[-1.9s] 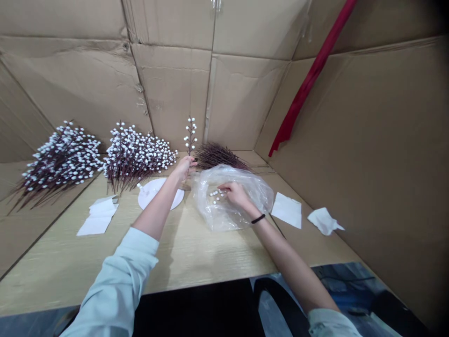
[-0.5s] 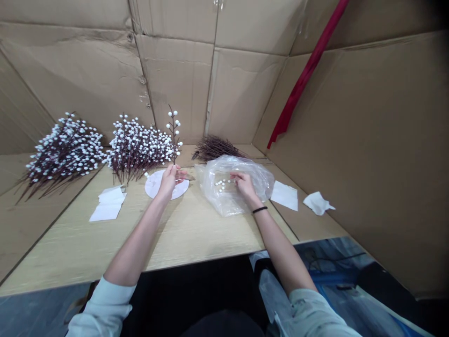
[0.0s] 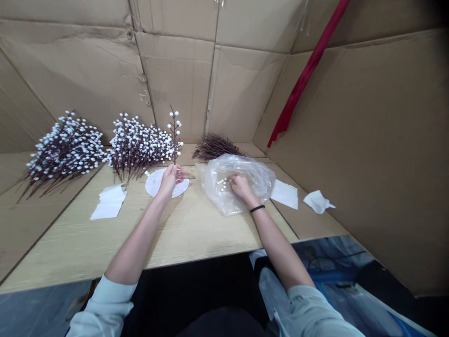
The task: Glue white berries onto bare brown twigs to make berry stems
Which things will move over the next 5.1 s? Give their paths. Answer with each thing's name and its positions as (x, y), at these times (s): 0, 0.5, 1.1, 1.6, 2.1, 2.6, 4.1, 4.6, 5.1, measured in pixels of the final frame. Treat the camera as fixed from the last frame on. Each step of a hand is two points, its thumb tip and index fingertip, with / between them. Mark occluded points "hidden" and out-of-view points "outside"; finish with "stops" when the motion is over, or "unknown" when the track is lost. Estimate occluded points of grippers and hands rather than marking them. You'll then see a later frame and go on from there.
brown stem with white berries: (175, 137) (175, 137) (176, 137) (176, 137) (176, 137) (176, 137) (176, 136) (164, 117) (155, 133)
left hand: (177, 166)/(180, 170) (178, 166)/(180, 170) (178, 166)/(181, 171) (178, 167)/(180, 170) (178, 167)/(181, 170) (178, 167)/(181, 170) (178, 165)/(181, 168) (162, 152)/(168, 152) (151, 147)/(151, 148)
right hand: (232, 181)/(226, 178) (228, 187)/(224, 186) (229, 180)/(223, 178) (232, 183)/(223, 183) (230, 185)/(219, 182) (227, 184)/(217, 183) (227, 184)/(219, 182) (228, 183)/(220, 181) (228, 180)/(220, 177)

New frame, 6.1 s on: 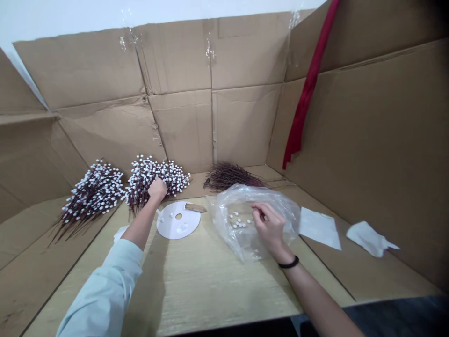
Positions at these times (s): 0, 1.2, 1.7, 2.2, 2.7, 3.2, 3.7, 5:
bare brown twig: hidden hidden hidden (222, 141) (182, 152) (163, 173) (171, 179) (182, 189)
left hand: (164, 186)/(160, 183) (186, 174)/(189, 169) (174, 178)/(171, 177) (168, 174)/(171, 168) (187, 189)/(191, 178) (165, 200)/(167, 193) (162, 204)/(169, 204) (173, 211)/(176, 209)
right hand: (257, 210)/(250, 208) (251, 182)/(251, 180) (250, 183)/(251, 181) (232, 152)/(237, 149) (181, 183)/(185, 182) (181, 204)/(183, 204) (192, 208)/(191, 208) (190, 210)/(191, 199)

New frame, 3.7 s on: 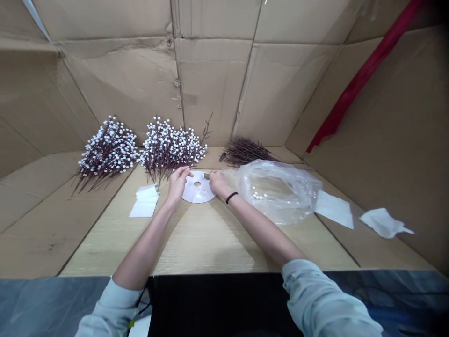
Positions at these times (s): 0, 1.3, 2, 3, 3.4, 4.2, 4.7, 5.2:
bare brown twig: (199, 145) (211, 157) (211, 156) (211, 158) (212, 160) (212, 159) (212, 158) (213, 153)
cardboard strip glue applicator: (210, 177) (217, 174) (219, 174) (224, 171) (221, 172) (227, 171) (233, 167) (233, 167)
left hand: (189, 169)/(193, 171) (201, 177)/(201, 176) (201, 177)/(202, 176) (201, 178)/(202, 177) (203, 179)/(203, 177) (202, 178)/(203, 177) (200, 177)/(202, 177) (200, 177)/(200, 174)
right hand: (212, 178)/(210, 178) (217, 179)/(218, 168) (219, 179)/(220, 168) (222, 178)/(227, 167) (221, 179)/(224, 167) (228, 176)/(230, 165) (232, 174)/(237, 162) (232, 174)/(237, 160)

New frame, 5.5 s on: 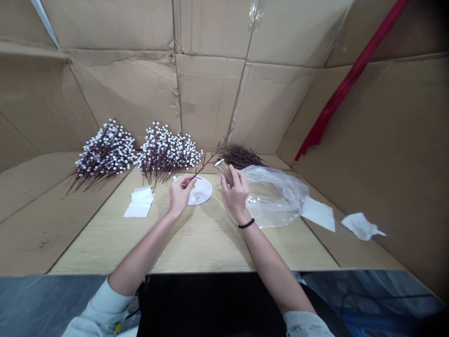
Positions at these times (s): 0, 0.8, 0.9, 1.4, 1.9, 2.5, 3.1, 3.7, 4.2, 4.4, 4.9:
bare brown twig: (207, 162) (209, 163) (209, 164) (207, 160) (210, 166) (210, 166) stops
cardboard strip glue applicator: (224, 169) (227, 169) (226, 169) (232, 168) (231, 169) (235, 167) (237, 168) (245, 167) (246, 166) (248, 166) (243, 167)
right hand: (224, 177)/(230, 164) (226, 176)/(231, 164) (227, 176)/(232, 164) (231, 175)/(238, 163) (230, 175)/(235, 163) (234, 173)/(241, 163) (236, 173)/(242, 163) (243, 171)/(251, 161) (244, 171)/(252, 161) (246, 170)/(253, 161) (242, 171)/(249, 162)

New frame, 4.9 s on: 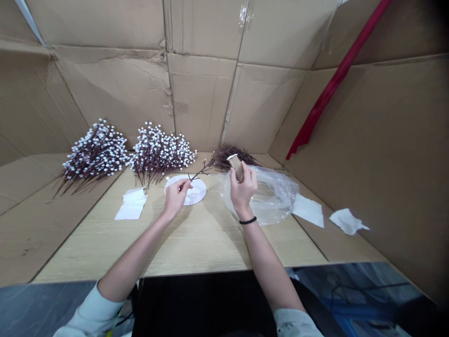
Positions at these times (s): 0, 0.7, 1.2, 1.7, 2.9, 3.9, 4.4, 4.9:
right hand: (234, 170)/(241, 161) (233, 169)/(238, 162) (232, 169)/(238, 162) (232, 169)/(239, 163) (231, 169)/(232, 166) (241, 167)/(247, 162) stops

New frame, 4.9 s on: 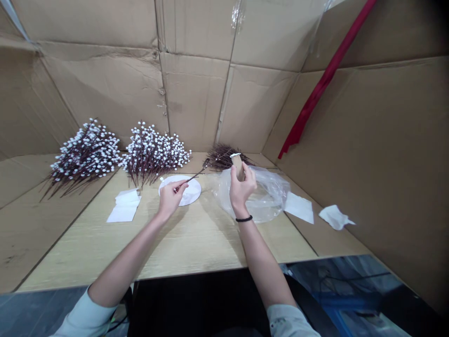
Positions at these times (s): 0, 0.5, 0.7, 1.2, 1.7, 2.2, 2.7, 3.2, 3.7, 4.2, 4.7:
bare brown twig: (201, 171) (202, 173) (202, 173) (200, 171) (201, 173) (201, 172) (200, 171) (200, 170) (200, 171) (183, 141) (181, 141)
cardboard strip glue applicator: (237, 164) (236, 165) (238, 165) (235, 165) (236, 165) (234, 165) (236, 165) (236, 165) (231, 166) (209, 169) (192, 181)
left hand: (187, 184)/(189, 182) (188, 185)/(190, 183) (188, 185)/(189, 182) (186, 184)/(188, 181) (187, 184)/(189, 183) (186, 184)/(189, 182) (186, 184)/(188, 182) (186, 184)/(189, 182) (186, 184)/(188, 181) (168, 173)/(172, 174) (166, 173)/(168, 171)
right hand: (235, 167)/(242, 161) (234, 167)/(241, 161) (235, 167)/(243, 162) (233, 167)/(240, 162) (234, 168)/(241, 161) (233, 169)/(239, 161) (235, 169)/(242, 160) (235, 169)/(241, 161) (231, 170)/(236, 161) (208, 174)/(210, 165) (191, 182)/(191, 180)

